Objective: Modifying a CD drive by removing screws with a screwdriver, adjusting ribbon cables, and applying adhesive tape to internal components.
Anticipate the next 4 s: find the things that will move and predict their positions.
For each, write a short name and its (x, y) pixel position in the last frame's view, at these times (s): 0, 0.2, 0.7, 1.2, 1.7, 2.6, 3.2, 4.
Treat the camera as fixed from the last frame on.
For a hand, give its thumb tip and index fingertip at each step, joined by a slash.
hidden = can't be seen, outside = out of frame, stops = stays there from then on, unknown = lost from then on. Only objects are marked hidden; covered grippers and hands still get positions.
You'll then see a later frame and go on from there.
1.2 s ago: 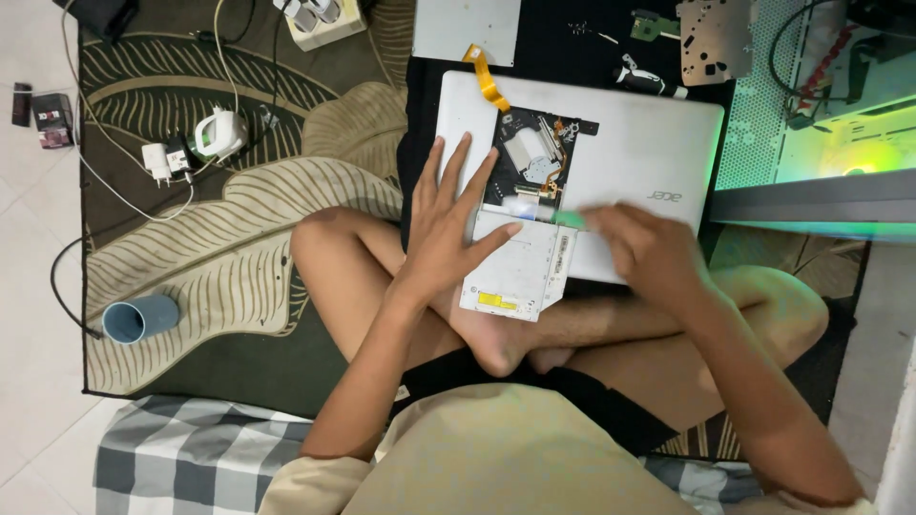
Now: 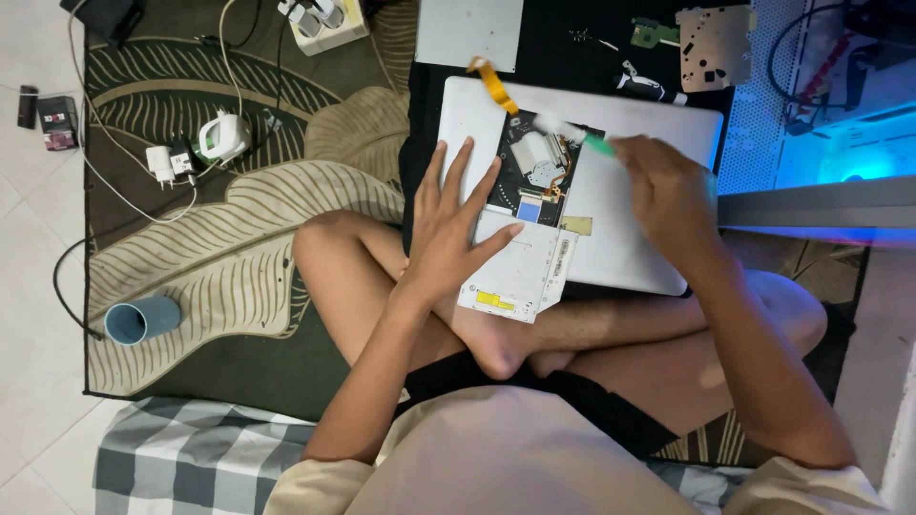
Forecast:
green and white toothbrush: (593, 142) (576, 155) (591, 147) (594, 190) (566, 193) (566, 181) (582, 233) (600, 237)
right hand: (623, 170)/(605, 169) (610, 173)/(591, 166) (628, 171)/(609, 160) (628, 213)/(611, 203) (602, 212)/(582, 209) (605, 200)/(582, 193) (633, 240)/(617, 233) (647, 241)/(631, 245)

